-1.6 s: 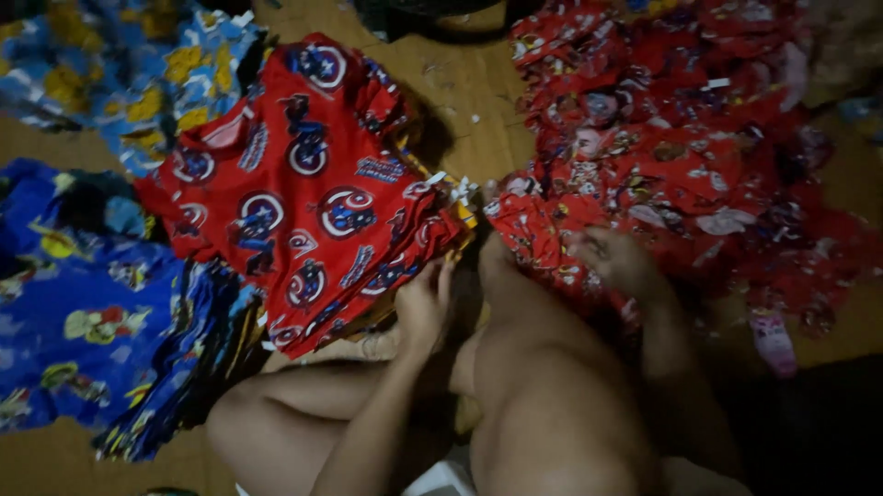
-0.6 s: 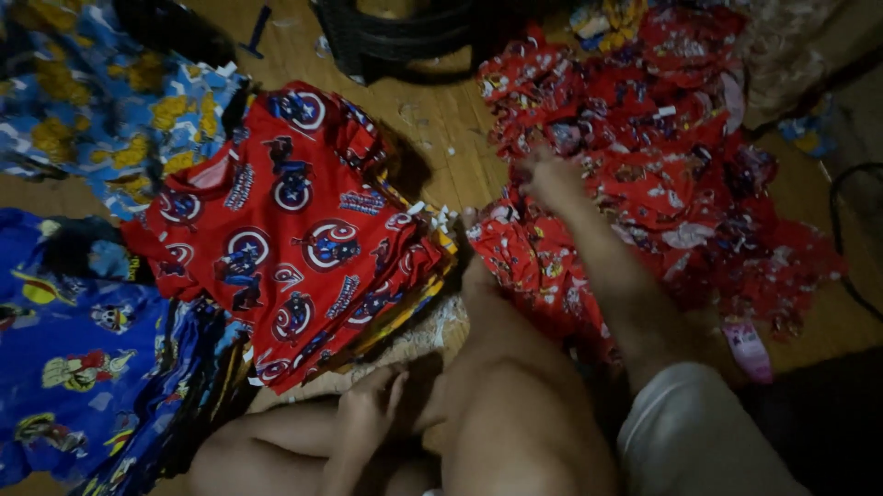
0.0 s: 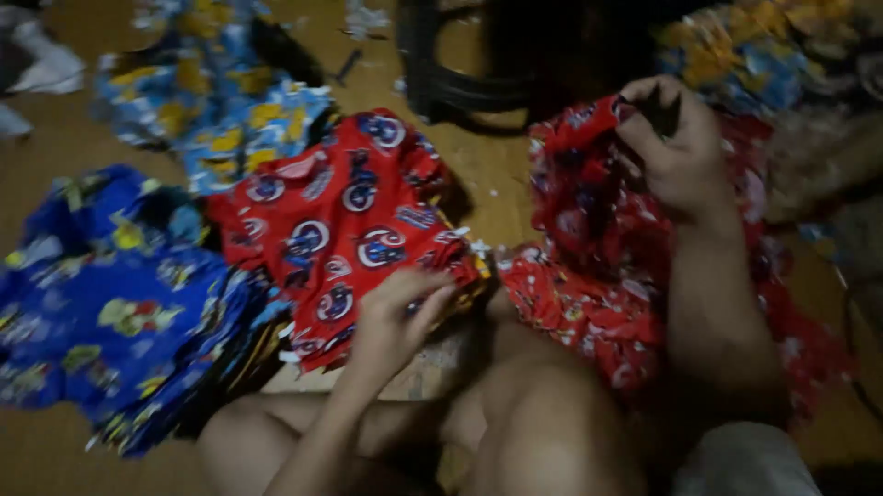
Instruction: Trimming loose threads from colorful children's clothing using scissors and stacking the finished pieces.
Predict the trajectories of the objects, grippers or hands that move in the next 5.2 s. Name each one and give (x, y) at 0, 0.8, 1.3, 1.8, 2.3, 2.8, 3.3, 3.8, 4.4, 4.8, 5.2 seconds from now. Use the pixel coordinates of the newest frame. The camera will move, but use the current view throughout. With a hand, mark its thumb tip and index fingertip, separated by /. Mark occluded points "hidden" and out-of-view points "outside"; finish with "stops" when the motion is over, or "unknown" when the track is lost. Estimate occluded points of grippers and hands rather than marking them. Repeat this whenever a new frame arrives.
green-handled thread snips: (662, 116) (378, 280) (343, 273) (333, 300) (344, 279) (336, 291) (311, 330) (302, 339) (318, 314) (384, 232) (377, 292)
red Captain America shirt: (586, 179) (336, 425) (327, 388) (276, 403) (335, 389) (247, 416) (206, 426) (215, 410) (233, 398) (274, 471) (332, 443)
left hand: (444, 296)/(444, 284) (342, 404)/(311, 381) (290, 410)/(295, 438) (253, 385)/(268, 379) (331, 433)/(340, 436) (246, 369)/(227, 357) (213, 379)/(174, 388) (237, 384)/(145, 378) (274, 375)/(240, 370) outside outside
right hand: (625, 119)/(630, 102) (365, 335)/(348, 332) (324, 326)/(312, 308) (297, 340)/(295, 335) (314, 294)/(318, 316) (328, 329)/(303, 271) (301, 361)/(272, 319) (292, 374)/(272, 335) (301, 373)/(271, 308) (341, 264)/(343, 233) (350, 349)/(340, 338)

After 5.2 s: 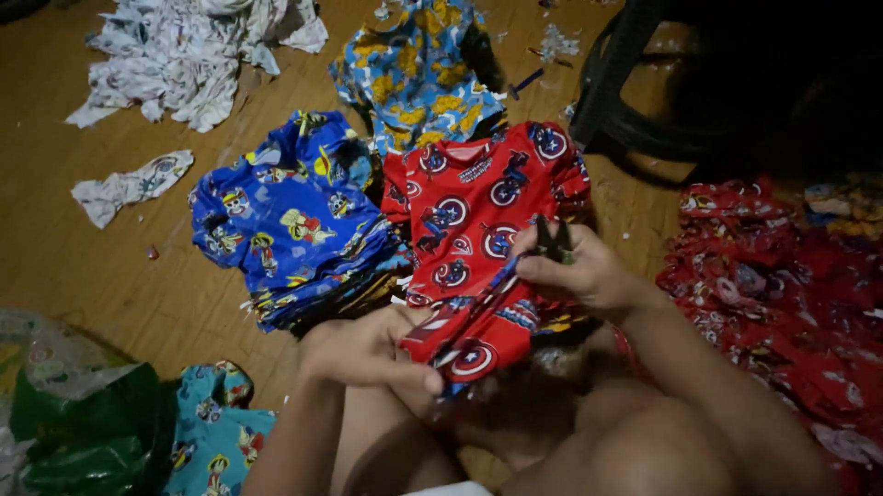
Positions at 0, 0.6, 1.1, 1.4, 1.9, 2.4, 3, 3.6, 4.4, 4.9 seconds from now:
green-handled thread snips: (553, 241) (538, 233) (533, 235) (530, 241) (498, 216) (394, 324) (363, 327) (447, 283) (726, 140) hidden
red Captain America shirt: (476, 331) (450, 307) (442, 277) (431, 247) (423, 324) (324, 400) (277, 408) (257, 328) (474, 215) (535, 230)
left hand: (434, 385)/(428, 381) (446, 246)/(457, 233) (470, 257)/(454, 235) (464, 245)/(432, 220) (404, 377)/(370, 355) (327, 449)/(301, 422) (187, 467)/(212, 452) (63, 348)/(55, 268) (229, 266)/(251, 242) unknown
right hand: (512, 274)/(506, 264) (512, 243)/(500, 236) (506, 243)/(503, 210) (504, 261)/(505, 222) (475, 243)/(480, 241) (392, 340)/(392, 345) (368, 339)/(358, 333) (431, 326)/(411, 307) (679, 158)/(676, 115) (837, 185)/(818, 168)

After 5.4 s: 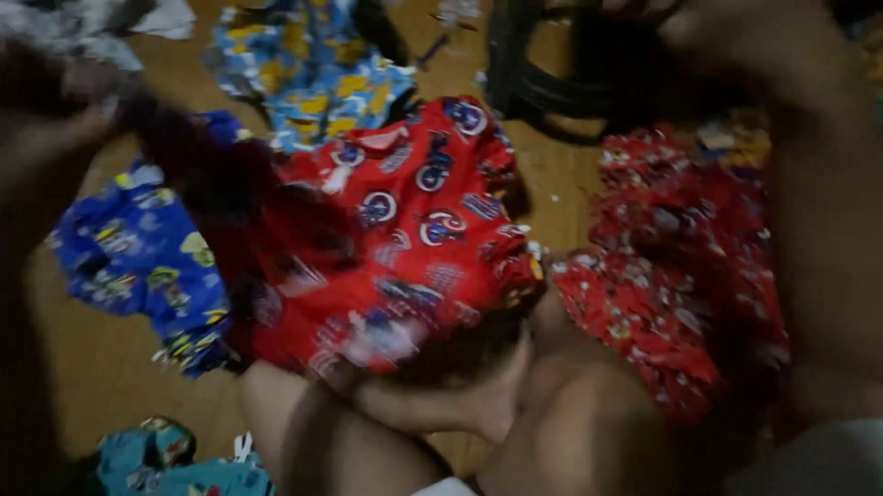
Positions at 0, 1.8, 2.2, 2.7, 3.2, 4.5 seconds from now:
green-handled thread snips: hidden (645, 157) (591, 213) (556, 249) (536, 270) hidden
red Captain America shirt: (331, 269) (348, 285) (346, 344) (334, 51) (409, 206) (386, 195)
left hand: (115, 118)/(76, 78) outside outside (99, 72)/(53, 24) (348, 333)/(355, 309) unknown
right hand: (689, 45)/(628, 4) (574, 191)/(560, 177) (703, 245)/(651, 244) (578, 41)/(557, 16) (542, 278)/(504, 254) (738, 232)/(735, 239)

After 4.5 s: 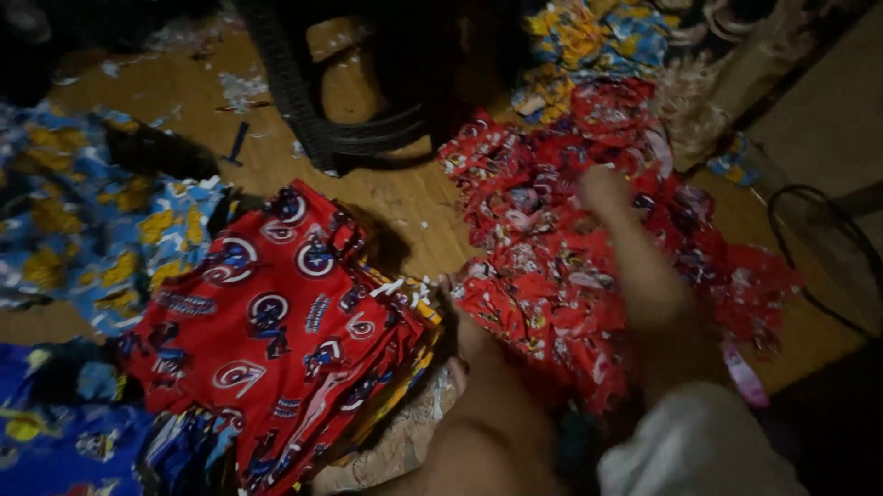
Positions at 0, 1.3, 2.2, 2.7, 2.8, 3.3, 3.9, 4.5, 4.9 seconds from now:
green-handled thread snips: hidden (312, 213) (158, 448) outside outside (186, 454) (148, 490) outside (208, 372)
red Captain America shirt: hidden (291, 381) outside outside outside outside outside outside outside
right hand: (579, 183)/(581, 189) (297, 248)/(265, 241) outside outside outside outside outside/(106, 490) outside (175, 414)/(187, 409)

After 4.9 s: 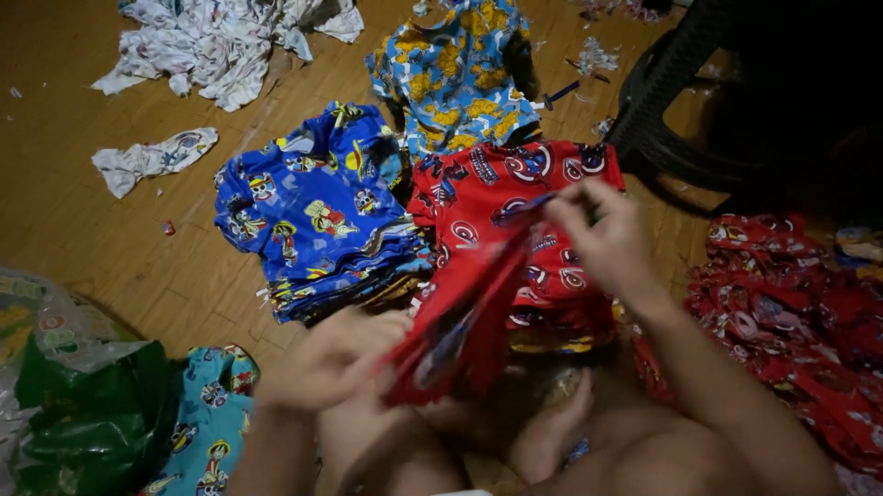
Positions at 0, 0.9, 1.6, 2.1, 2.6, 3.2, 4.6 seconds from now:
green-handled thread snips: (586, 207) (551, 239) (557, 235) (511, 235) (530, 239) (513, 254) (504, 249)
red Captain America shirt: (462, 310) (513, 303) (492, 303) (458, 309) (426, 282) (437, 296) (437, 282)
left hand: (397, 380)/(379, 392) (499, 317)/(491, 283) (482, 304)/(451, 280) (404, 270)/(442, 272) (441, 264)/(434, 257) (455, 271)/(448, 262) (471, 266)/(437, 258)
right hand: (545, 213)/(549, 217) (514, 280)/(511, 262) (521, 250)/(520, 252) (492, 243)/(497, 261) (512, 253)/(500, 207) (494, 268)/(494, 239) (488, 260)/(488, 234)

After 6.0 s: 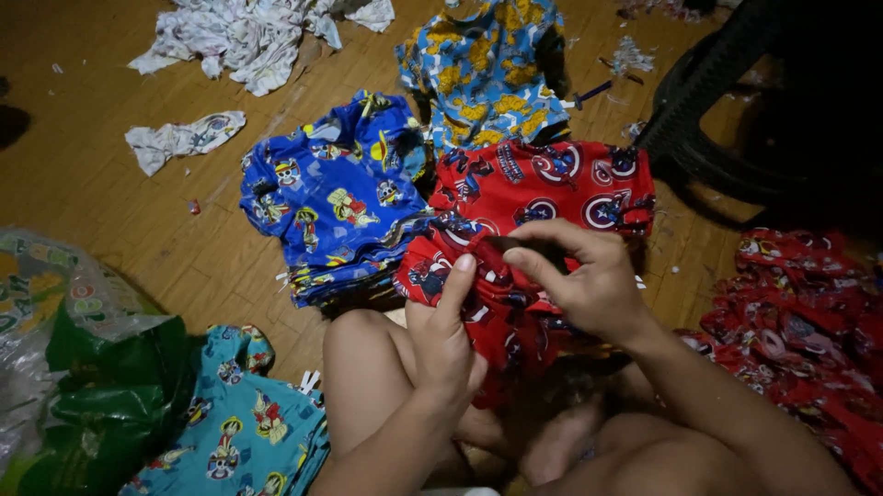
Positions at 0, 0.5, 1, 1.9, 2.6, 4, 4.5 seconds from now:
green-handled thread snips: (528, 249) (522, 268) (466, 368) (458, 390) (444, 337) hidden outside
red Captain America shirt: (469, 296) (366, 374) (357, 370) (377, 374) (301, 320) (643, 278) (666, 63)
left hand: (468, 264)/(452, 252) (308, 352)/(299, 350) (422, 390)/(411, 373) (389, 319)/(386, 316) (180, 291)/(155, 279) (413, 176)/(449, 178) (441, 19)/outside
right hand: (513, 256)/(512, 237) (491, 296)/(494, 254) (472, 392)/(467, 384) (460, 401)/(448, 407) (456, 355)/(437, 337) unknown

